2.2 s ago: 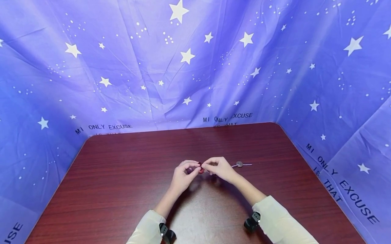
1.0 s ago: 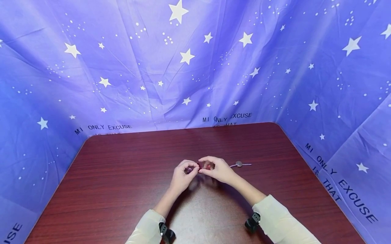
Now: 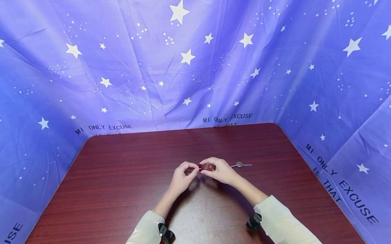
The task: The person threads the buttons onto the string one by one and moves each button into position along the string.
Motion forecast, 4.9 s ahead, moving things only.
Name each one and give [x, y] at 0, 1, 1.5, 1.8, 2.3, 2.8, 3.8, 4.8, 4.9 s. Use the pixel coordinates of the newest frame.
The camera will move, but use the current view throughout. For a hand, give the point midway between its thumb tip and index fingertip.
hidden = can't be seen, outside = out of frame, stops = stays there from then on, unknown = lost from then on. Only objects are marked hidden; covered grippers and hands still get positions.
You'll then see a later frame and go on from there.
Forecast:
light purple string: [233, 166] [218, 169] [208, 168] [209, 166] [213, 165] [216, 165] [222, 165] stops
dark purple button: [200, 167] [206, 167] [209, 166] [212, 164] [216, 163] [219, 162] [226, 163] [231, 162] [231, 162]
right hand: [203, 170] [209, 169] [212, 168] [215, 167] [219, 165] [222, 165] [228, 165] [234, 164] [235, 164]

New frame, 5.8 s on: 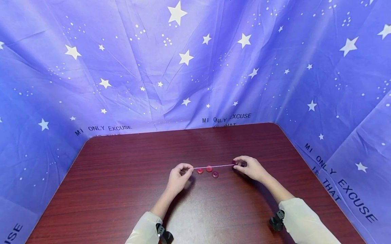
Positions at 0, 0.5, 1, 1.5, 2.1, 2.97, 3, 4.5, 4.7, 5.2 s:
light purple string: [222, 165] [222, 166] [222, 167] [221, 167] [221, 168] [223, 169] [223, 169] [219, 170] [214, 170] [231, 167]
right hand: [237, 165] [238, 166] [240, 166] [241, 166] [241, 165] [240, 164] [240, 164] [216, 163] [212, 164] [204, 170]

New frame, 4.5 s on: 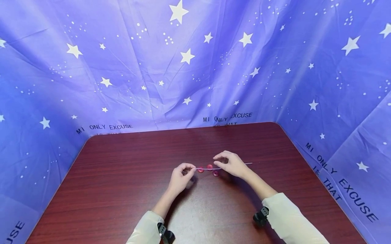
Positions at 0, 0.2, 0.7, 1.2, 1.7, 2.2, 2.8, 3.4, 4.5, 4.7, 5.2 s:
light purple string: [220, 169] [215, 169] [232, 166] [231, 165] [231, 165] [231, 166] [231, 166] [231, 166] [222, 170] stops
left hand: [198, 170] [198, 170] [199, 170] [199, 170] [200, 170] [201, 170] [201, 171] [201, 171] [204, 173] [205, 173] [211, 175]
right hand: [217, 162] [213, 163] [205, 169] [203, 170] [202, 171] [202, 172] [203, 173] [204, 171] [212, 163] [214, 161] [218, 157]

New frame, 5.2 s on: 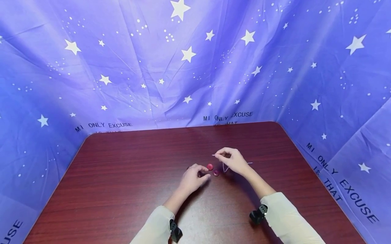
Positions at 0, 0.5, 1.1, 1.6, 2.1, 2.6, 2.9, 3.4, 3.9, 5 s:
light purple string: [224, 170] [225, 170] [225, 170] [226, 170] [226, 170] [225, 171] [224, 171] [223, 170] [222, 169] [245, 163]
dark purple button: [216, 173] [216, 173] [216, 172] [216, 174] [212, 170] [205, 163] [200, 160] stops
left hand: [212, 175] [220, 175] [221, 174] [220, 176] [216, 172] [209, 164] [205, 161] [201, 162] stops
right hand: [219, 156] [222, 153] [223, 153] [224, 153] [224, 153] [222, 154] [220, 155] [216, 156] [214, 159] [208, 162]

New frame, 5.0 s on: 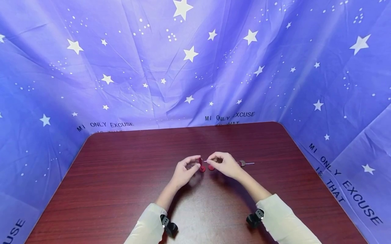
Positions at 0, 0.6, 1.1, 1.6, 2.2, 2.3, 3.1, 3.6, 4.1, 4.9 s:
light purple string: [247, 163] [247, 164] [247, 164] [235, 165] stops

